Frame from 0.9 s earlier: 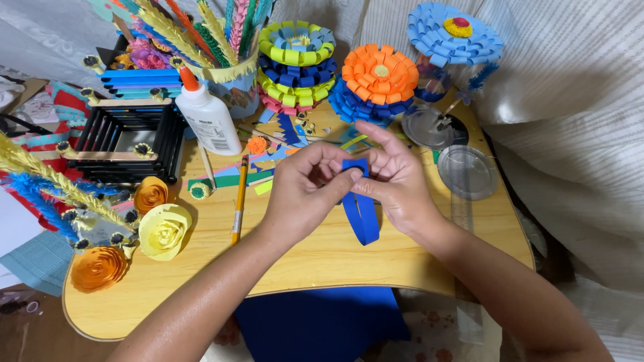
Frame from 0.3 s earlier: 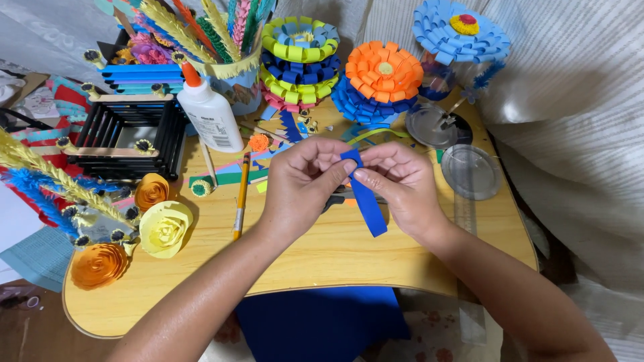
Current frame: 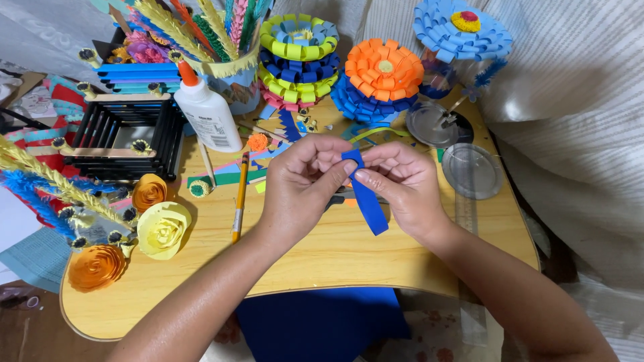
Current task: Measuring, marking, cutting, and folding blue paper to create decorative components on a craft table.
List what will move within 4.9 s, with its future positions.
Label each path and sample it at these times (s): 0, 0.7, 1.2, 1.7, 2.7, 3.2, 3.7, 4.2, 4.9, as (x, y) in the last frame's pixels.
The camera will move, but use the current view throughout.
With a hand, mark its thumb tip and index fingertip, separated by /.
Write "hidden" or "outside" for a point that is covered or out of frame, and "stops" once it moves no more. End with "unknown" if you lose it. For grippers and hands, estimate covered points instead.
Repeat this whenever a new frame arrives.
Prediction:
blue paper strip: (365, 194) (368, 195) (350, 183) (331, 169) (325, 165) (326, 167) (375, 116) (379, 118) (394, 106)
black-handled scissors: (340, 197) (340, 197) (340, 197) (340, 197) (340, 197) (340, 197) (340, 197) (354, 195) (360, 173)
yellow-green paper strip: (374, 132) (374, 132) (374, 132) (374, 132) (374, 132) (374, 132) (374, 132) (374, 132) (351, 152)
left hand: (355, 164)/(353, 145) (354, 161)/(354, 150) (320, 135)/(320, 128) (297, 120)/(298, 113) (287, 115)/(288, 111) (289, 117)/(291, 111) (318, 182)/(324, 174) (317, 190)/(340, 173) (282, 191)/(319, 151)
right hand: (352, 175)/(358, 156) (356, 176)/(362, 160) (350, 188)/(355, 178) (343, 193)/(346, 173) (350, 209)/(342, 184) (358, 219)/(341, 186) (391, 154)/(377, 119) (404, 137)/(387, 119) (407, 130)/(399, 107)

